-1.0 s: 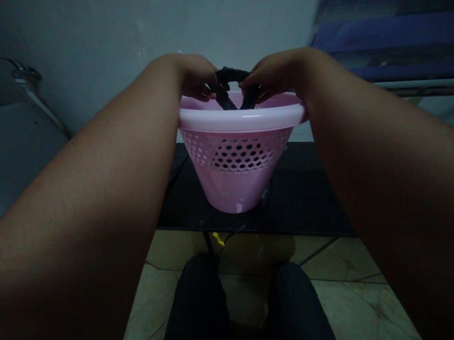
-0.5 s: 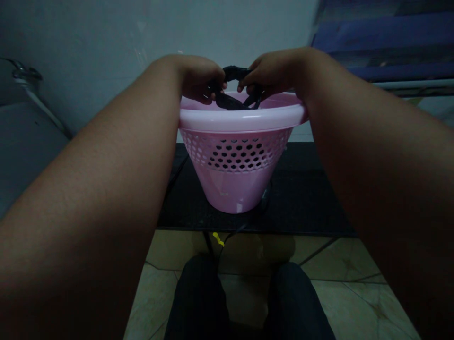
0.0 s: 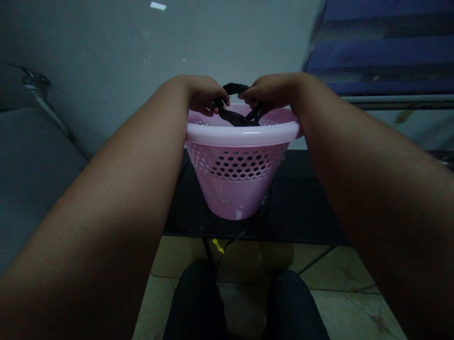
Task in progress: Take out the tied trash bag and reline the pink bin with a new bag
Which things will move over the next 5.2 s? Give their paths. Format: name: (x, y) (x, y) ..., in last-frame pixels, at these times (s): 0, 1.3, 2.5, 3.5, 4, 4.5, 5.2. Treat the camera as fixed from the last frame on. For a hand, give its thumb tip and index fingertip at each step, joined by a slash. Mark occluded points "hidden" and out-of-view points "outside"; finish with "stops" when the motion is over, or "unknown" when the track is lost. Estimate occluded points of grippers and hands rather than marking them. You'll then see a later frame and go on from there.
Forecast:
tied black trash bag: (238, 119) (242, 141) (238, 142) (235, 139) (236, 139) (239, 135) (235, 130)
right hand: (239, 98)/(245, 103) (245, 111)/(244, 116) (244, 102)/(242, 105) (245, 106)/(240, 103) (247, 98)/(245, 100) (250, 91)/(249, 88) (251, 85)/(246, 78)

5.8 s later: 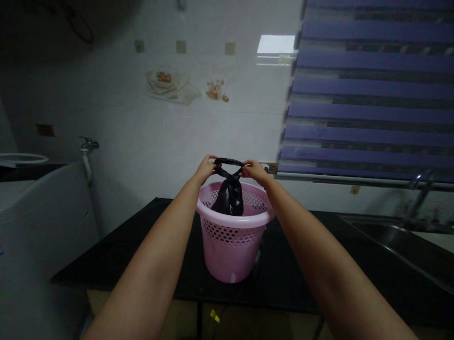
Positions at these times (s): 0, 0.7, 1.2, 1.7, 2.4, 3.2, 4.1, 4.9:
tied black trash bag: (229, 200) (230, 197) (231, 198) (232, 197) (233, 195) (233, 189) (232, 185) (232, 180)
left hand: (217, 168)/(218, 158) (218, 166)/(220, 158) (221, 172)/(224, 159) (221, 170)/(222, 158) (222, 163)/(223, 155) (222, 151)/(224, 141) (223, 143)/(225, 133) (224, 135)/(225, 126)
right hand: (243, 168)/(241, 165) (242, 169)/(240, 167) (243, 169)/(240, 165) (246, 166)/(245, 165) (247, 161)/(247, 159) (248, 150)/(250, 146) (249, 145)/(253, 143) (253, 137)/(256, 135)

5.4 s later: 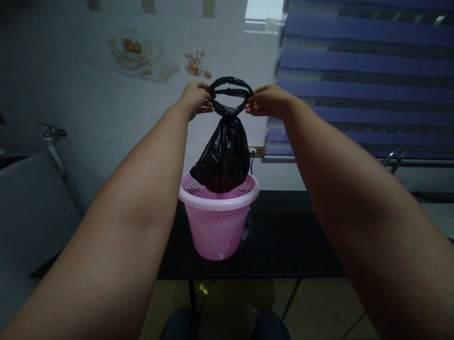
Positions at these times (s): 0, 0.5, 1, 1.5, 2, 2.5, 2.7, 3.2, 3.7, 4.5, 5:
tied black trash bag: (224, 157) (224, 153) (227, 151) (227, 151) (231, 149) (231, 151) (230, 151) (236, 150) (235, 150) (247, 150) (248, 152)
left hand: (213, 100)/(214, 91) (216, 97)/(216, 86) (217, 94)/(218, 82) (219, 93)/(219, 82) (222, 92)/(223, 82) (225, 92)/(226, 81) (226, 89)/(227, 79) (231, 86)/(231, 79) (232, 88)/(234, 83) (239, 88)/(243, 84) (244, 90)/(248, 87)
right hand: (247, 103)/(247, 101) (249, 98)/(248, 96) (252, 94)/(249, 93) (249, 93)/(250, 93) (254, 93)/(254, 94) (253, 94)/(256, 92) (255, 93)/(256, 91) (259, 94)/(260, 89) (263, 95)/(263, 90) (270, 91)/(269, 90) (279, 93)/(276, 92)

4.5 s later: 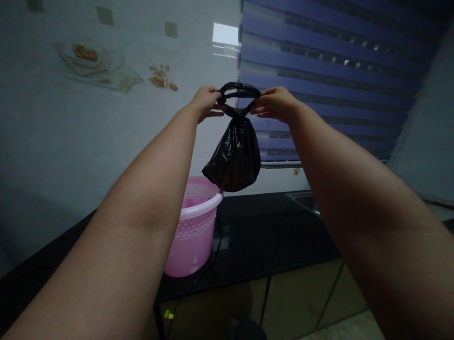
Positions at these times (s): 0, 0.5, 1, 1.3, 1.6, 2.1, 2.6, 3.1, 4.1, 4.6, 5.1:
tied black trash bag: (235, 156) (236, 158) (242, 163) (241, 166) (242, 168) (243, 170) (242, 172) (245, 175) (245, 179) (245, 182) (247, 183)
left hand: (224, 99)/(228, 96) (228, 101)/(232, 99) (228, 113)/(234, 105) (227, 116)/(232, 107) (228, 118)/(233, 108) (230, 121)/(234, 113) (231, 126)/(233, 117) (229, 130)/(234, 121) (230, 139)/(240, 130) (231, 143)/(241, 136) (234, 143)/(243, 138)
right hand: (252, 103)/(251, 102) (259, 105)/(257, 104) (258, 109)/(260, 108) (260, 113)/(260, 110) (259, 114)/(261, 110) (260, 116)/(263, 114) (262, 121)/(263, 118) (261, 126)/(264, 123) (264, 133)/(266, 131) (263, 138)/(266, 136) (262, 137)/(267, 136)

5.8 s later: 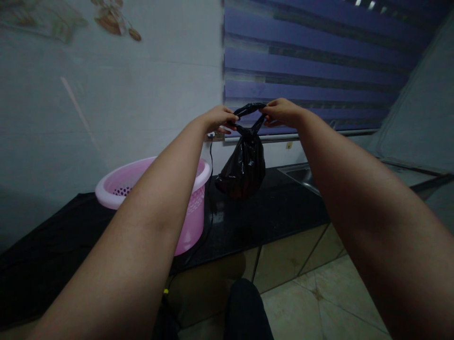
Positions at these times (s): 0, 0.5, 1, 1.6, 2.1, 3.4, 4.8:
tied black trash bag: (243, 168) (244, 169) (242, 171) (243, 173) (244, 176) (242, 180) (241, 188)
left hand: (238, 122)/(240, 119) (238, 122)/(240, 121) (237, 124)/(240, 123) (236, 129)/(239, 128) (236, 134)/(238, 132) (230, 141)/(237, 137) (232, 144)/(234, 141)
right hand: (256, 110)/(260, 113) (258, 117)/(263, 117) (257, 123)/(265, 122) (259, 128)/(265, 128) (259, 131)/(264, 130) (258, 138)/(261, 138) (258, 146)/(261, 145)

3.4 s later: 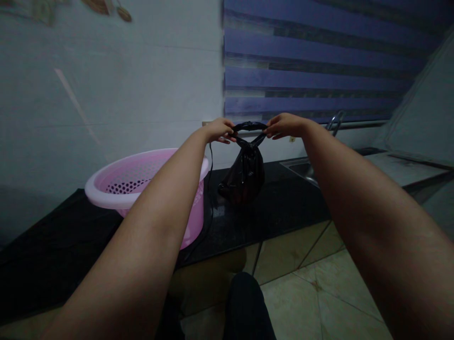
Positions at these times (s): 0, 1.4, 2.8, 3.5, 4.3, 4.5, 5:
tied black trash bag: (244, 176) (243, 183) (244, 187) (244, 190) stops
left hand: (232, 136)/(239, 132) (233, 139)/(236, 136) (233, 145)/(238, 142) (234, 142)/(238, 140) (222, 135)/(229, 133) (215, 134)/(222, 132) (195, 134)/(201, 131)
right hand: (260, 133)/(264, 132) (260, 140)/(263, 139) (258, 144)/(258, 143) (259, 140)/(257, 141) (249, 129)/(252, 132) (243, 128)/(245, 132) (225, 130)/(227, 133)

